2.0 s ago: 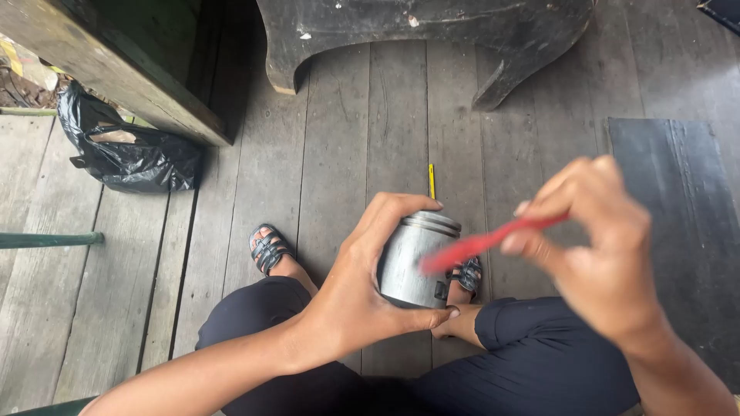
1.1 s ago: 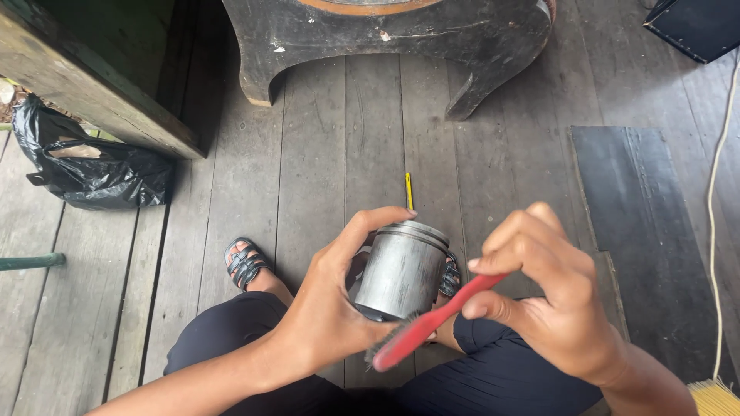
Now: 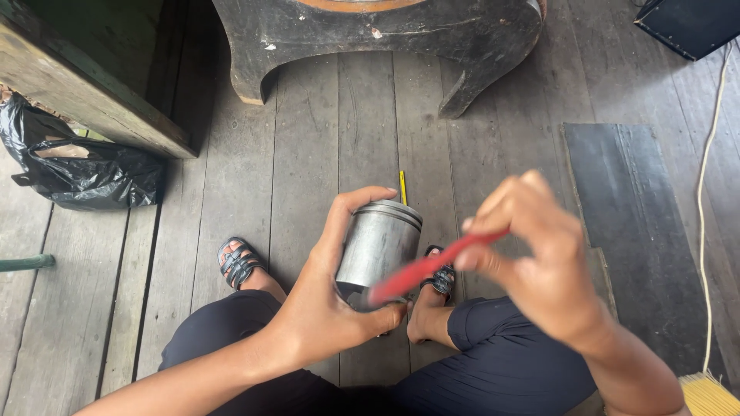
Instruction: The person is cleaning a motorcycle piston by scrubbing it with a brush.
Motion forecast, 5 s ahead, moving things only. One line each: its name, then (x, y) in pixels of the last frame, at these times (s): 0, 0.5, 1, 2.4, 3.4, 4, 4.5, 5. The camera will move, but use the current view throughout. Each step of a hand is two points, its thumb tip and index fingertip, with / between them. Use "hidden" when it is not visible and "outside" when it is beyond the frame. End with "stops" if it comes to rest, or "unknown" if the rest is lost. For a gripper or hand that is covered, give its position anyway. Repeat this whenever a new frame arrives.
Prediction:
red-handled wire brush: (439, 261) (435, 285) (460, 235) (437, 275) (460, 225) (427, 291) (454, 225) (434, 265)
left hand: (394, 311)/(390, 192) (409, 316)/(396, 200) (416, 316)/(393, 198) (416, 320)/(392, 202) stops
right hand: (452, 268)/(469, 240) (445, 291)/(466, 262) (466, 241)/(490, 219) (447, 282)/(470, 258) (462, 242)/(489, 221) (440, 297)/(456, 271) (458, 234)/(486, 216) (445, 274)/(468, 250)

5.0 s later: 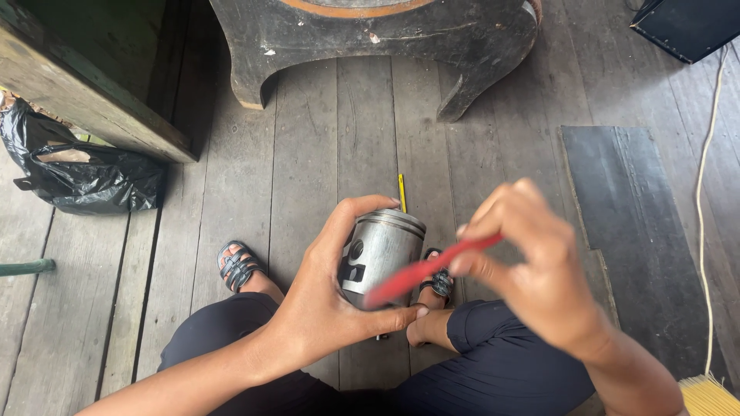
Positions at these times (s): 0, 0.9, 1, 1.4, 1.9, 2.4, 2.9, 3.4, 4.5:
red-handled wire brush: (434, 265) (423, 288) (442, 247) (442, 237) (453, 212) (438, 251) (426, 283) (446, 231) (422, 265)
right hand: (444, 273)/(467, 250) (436, 293)/(451, 265) (454, 256)/(477, 235) (450, 246)/(475, 226) (457, 219)/(484, 200) (444, 259)/(469, 237) (437, 289)/(457, 262) (450, 239)/(474, 222) (433, 271)/(453, 249)

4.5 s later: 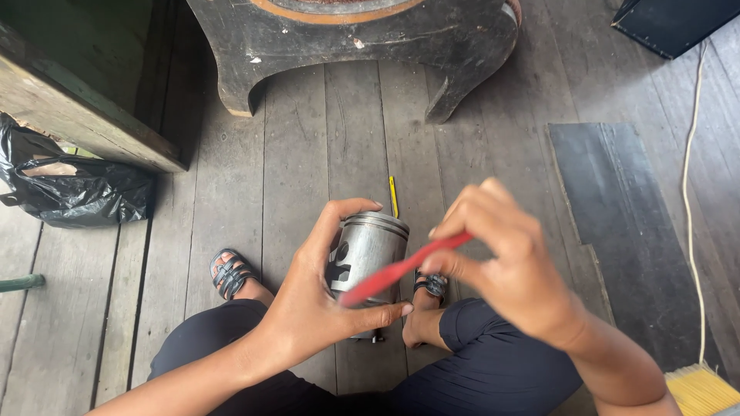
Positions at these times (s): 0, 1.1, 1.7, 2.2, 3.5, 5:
red-handled wire brush: (406, 266) (407, 283) (428, 215) (416, 250) (403, 296) (434, 223)
right hand: (417, 271)/(435, 249) (419, 290)/(435, 264) (433, 222)/(458, 209) (425, 257)/(446, 238) (416, 298)/(436, 276) (440, 230)/(465, 215)

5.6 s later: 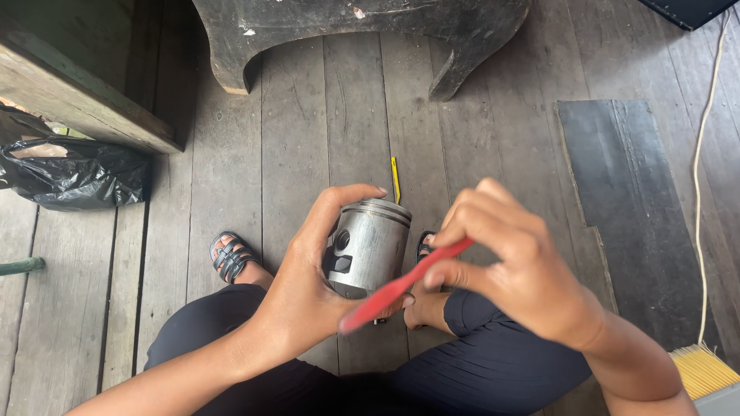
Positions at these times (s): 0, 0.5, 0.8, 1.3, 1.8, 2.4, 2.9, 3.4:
red-handled wire brush: (408, 281) (424, 241) (409, 281) (429, 222) (439, 217) (420, 256) (439, 214) (414, 272)
left hand: (408, 303)/(382, 194) (402, 311)/(386, 196) (402, 313)/(394, 207) (400, 322)/(401, 204) (402, 321)/(401, 202) (405, 319)/(398, 205) (403, 314)/(395, 206) (395, 316)/(396, 208)
right hand: (420, 288)/(444, 257) (435, 249)/(454, 230) (422, 287)/(443, 258) (441, 231)/(461, 212) (447, 226)/(471, 207) (433, 262)/(451, 242) (449, 223)/(479, 205) (428, 274)/(450, 251)

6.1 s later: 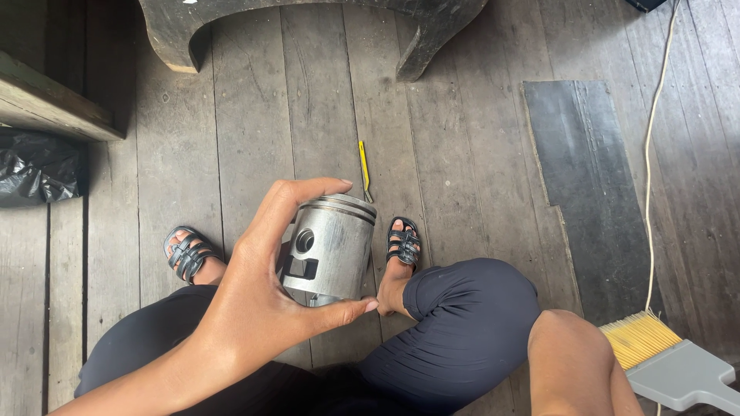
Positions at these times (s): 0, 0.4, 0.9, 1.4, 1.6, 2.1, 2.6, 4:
silver metal piston: (328, 248) (328, 250) (315, 245) (301, 231) (322, 245) (305, 258) (295, 261) (277, 282)
red-handled wire brush: hidden hidden (610, 285) (422, 202) (355, 183) (369, 279) (382, 224) (445, 233)
left hand: (365, 313)/(347, 188) (371, 319)/(343, 186) (338, 310)/(319, 189) (305, 275)/(299, 167) (353, 312)/(323, 182) (341, 314)/(317, 196) (327, 315)/(307, 195) (316, 343)/(298, 211)

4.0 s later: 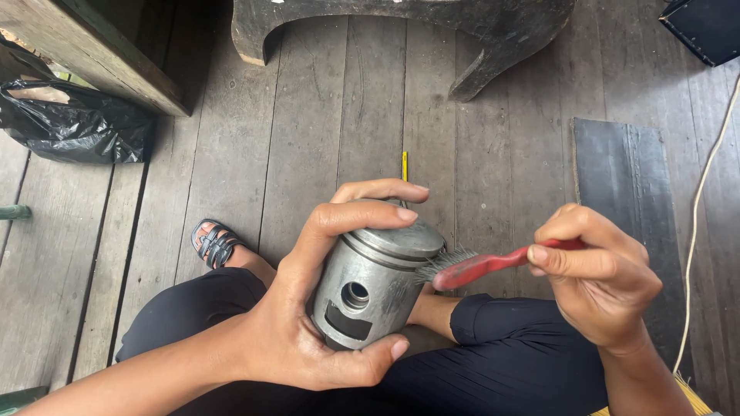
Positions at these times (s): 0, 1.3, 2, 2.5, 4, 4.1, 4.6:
silver metal piston: (372, 282) (422, 303) (412, 309) (407, 320) (411, 245) (408, 245) (400, 240)
red-handled wire brush: (506, 260) (532, 271) (527, 274) (522, 286) (443, 284) (446, 285) (462, 266)
left hand: (396, 346)/(405, 219) (404, 393)/(487, 196) (413, 398)/(482, 221) (378, 408)/(482, 235) (443, 296)/(421, 182) (440, 289)/(417, 181) (420, 289)/(411, 178)
right hand: (523, 255)/(539, 263) (535, 245)/(530, 232) (529, 253)/(528, 240) (534, 259)/(522, 244) (464, 267)/(481, 243) (468, 266)/(483, 242) (484, 251)/(497, 230)

